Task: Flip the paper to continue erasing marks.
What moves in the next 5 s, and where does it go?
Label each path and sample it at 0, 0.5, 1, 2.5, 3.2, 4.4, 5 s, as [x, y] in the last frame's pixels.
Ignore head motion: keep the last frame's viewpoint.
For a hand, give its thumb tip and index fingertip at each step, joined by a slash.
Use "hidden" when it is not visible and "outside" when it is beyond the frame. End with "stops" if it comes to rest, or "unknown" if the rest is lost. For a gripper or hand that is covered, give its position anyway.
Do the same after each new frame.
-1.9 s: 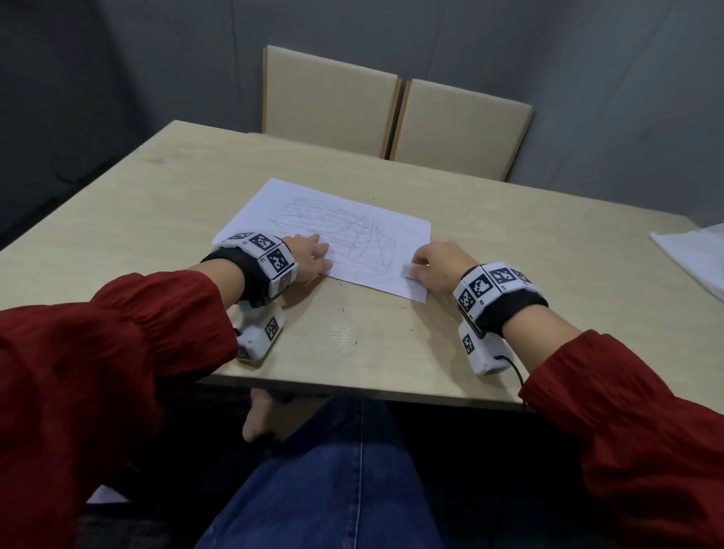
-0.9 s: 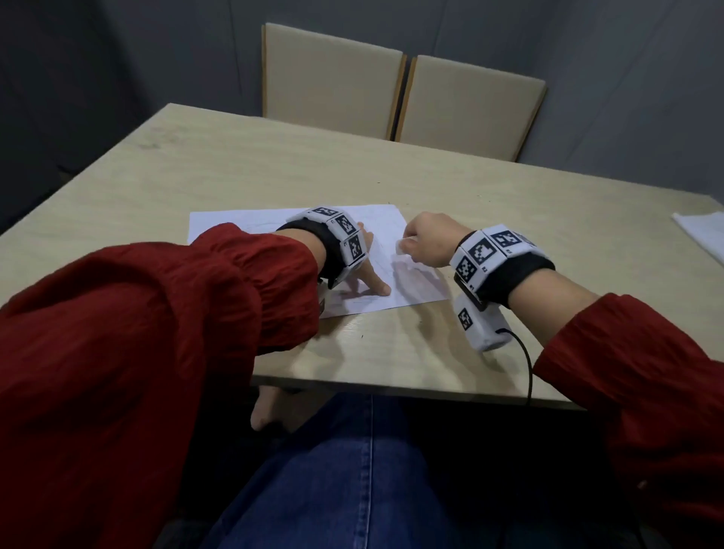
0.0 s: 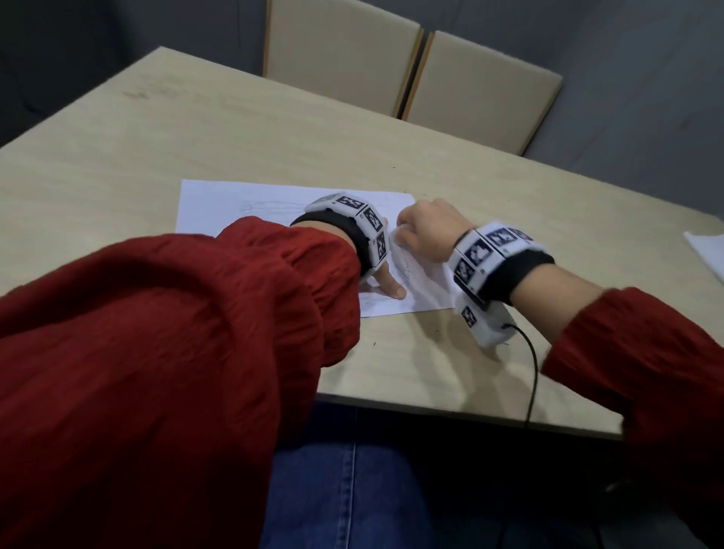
small white eraser: [395, 234] [394, 227] [394, 229] [386, 216] [415, 270] [395, 233] [407, 249]
left hand: [400, 297]/[375, 233] [399, 292]/[373, 236] [403, 292]/[374, 233] [398, 296]/[373, 212] unknown
right hand: [405, 230]/[408, 241] [400, 230]/[401, 236] [401, 234]/[403, 235] [383, 223]/[379, 219] [406, 274]/[403, 272] [386, 238]/[384, 236] [399, 252]/[397, 254]

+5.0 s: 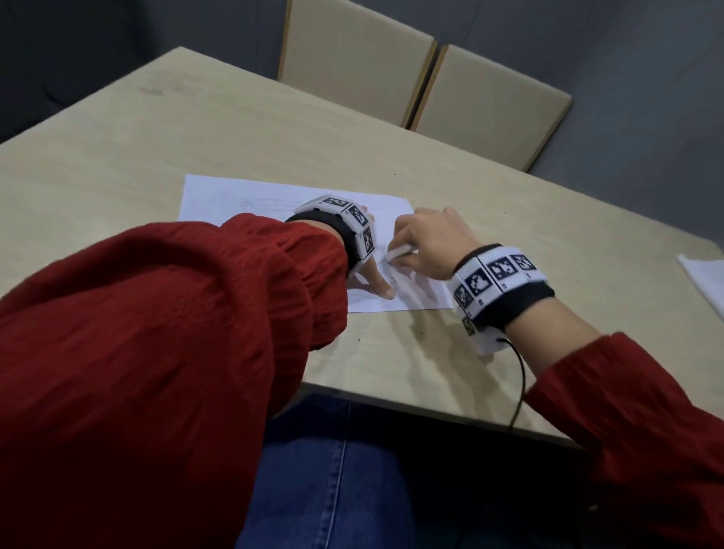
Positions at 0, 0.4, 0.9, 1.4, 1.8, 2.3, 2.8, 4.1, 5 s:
small white eraser: [399, 252] [395, 248] [392, 250] [405, 250] [433, 284] [431, 283] [437, 286] [380, 208] [401, 215]
right hand: [391, 255]/[389, 257] [386, 253]/[383, 252] [387, 253]/[381, 251] [412, 252]/[406, 259] [432, 284]/[426, 289] [431, 284]/[433, 286] [423, 295]/[421, 288] [394, 209]/[374, 213] [402, 215]/[391, 217]

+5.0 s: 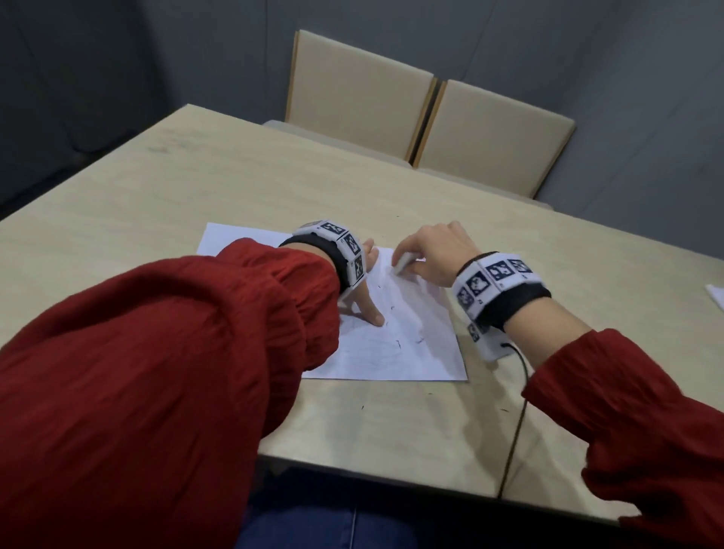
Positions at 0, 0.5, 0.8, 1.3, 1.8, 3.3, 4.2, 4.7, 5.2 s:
white paper sheet with pencil scribbles: [318, 300] [318, 300] [318, 300] [322, 300] [381, 351] [446, 327] [439, 344] [433, 342] [433, 342]
small white eraser: [404, 261] [424, 276] [397, 249] [427, 299] [460, 292] [499, 272] [505, 275] [504, 278] [501, 299]
left hand: [375, 320]/[372, 244] [378, 324]/[373, 246] [383, 325]/[374, 248] [377, 320]/[371, 245] [373, 291]/[355, 274] [491, 366]/[486, 275] [468, 339]/[489, 268] [479, 348]/[485, 269] [466, 342]/[466, 265]
right hand: [405, 262]/[394, 264] [425, 273]/[413, 276] [400, 250]/[386, 253] [429, 310]/[416, 306] [478, 295]/[462, 296] [506, 275]/[500, 283] [508, 284]/[502, 281] [501, 292]/[497, 285] [498, 306]/[495, 301]

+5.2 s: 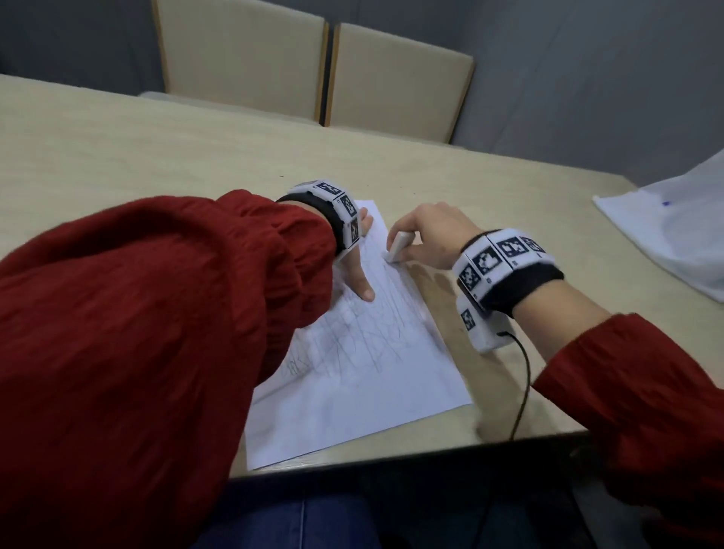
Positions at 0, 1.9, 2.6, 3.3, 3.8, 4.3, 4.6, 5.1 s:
white paper sheet with pencil scribbles: [331, 308] [331, 308] [331, 308] [331, 308] [279, 278] [259, 218] [252, 215] [252, 215]
small white eraser: [398, 246] [383, 240] [395, 251] [415, 286] [371, 268] [336, 191] [317, 201] [334, 223]
right hand: [396, 254]/[393, 250] [385, 243]/[375, 242] [397, 252]/[385, 256] [415, 284]/[400, 287] [370, 273]/[361, 267] [340, 198]/[327, 199] [322, 208]/[314, 212] [336, 228]/[329, 229]

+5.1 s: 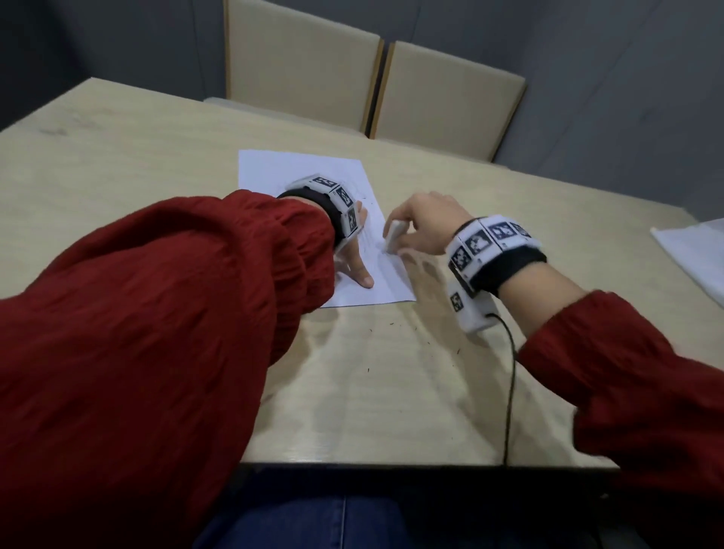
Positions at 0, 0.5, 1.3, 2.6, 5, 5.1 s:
white paper sheet with pencil scribbles: [319, 222] [319, 222] [320, 235] [327, 244] stops
small white eraser: [395, 235] [399, 255] [395, 211] [359, 174] [375, 174] [370, 175]
right hand: [396, 240]/[389, 240] [398, 253]/[390, 255] [390, 220]/[386, 215] [360, 175]/[353, 174] [375, 174]/[369, 170] [373, 174]/[366, 171]

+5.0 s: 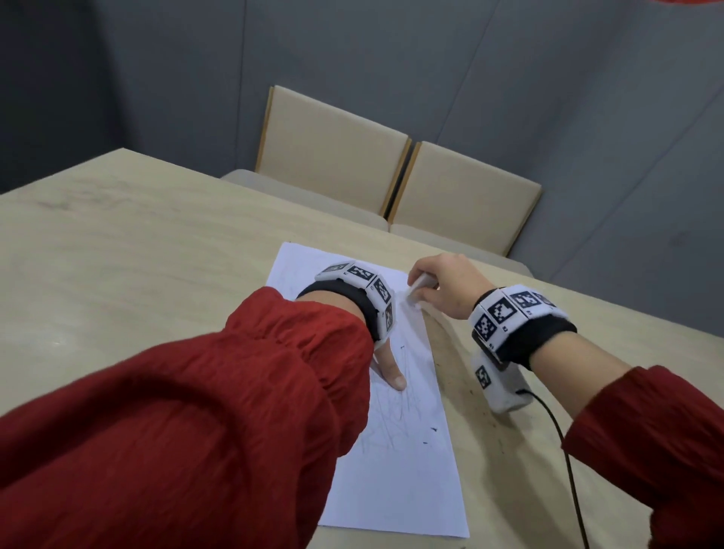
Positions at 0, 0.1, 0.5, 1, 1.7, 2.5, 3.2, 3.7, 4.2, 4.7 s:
white paper sheet with pencil scribbles: [361, 374] [361, 374] [361, 374] [361, 374] [399, 394] [368, 411] stops
small white eraser: [421, 288] [415, 288] [422, 289] [412, 295] [403, 284] [402, 296] [426, 352] [433, 361] [431, 351] [431, 341]
right hand: [422, 288]/[414, 281] [419, 288]/[410, 282] [424, 287]/[413, 286] [410, 300]/[403, 292] [402, 297]/[393, 290] [405, 309]/[400, 304] [418, 365]/[413, 361] [432, 379]/[424, 373] [426, 368]/[421, 359] [423, 357]/[417, 349]

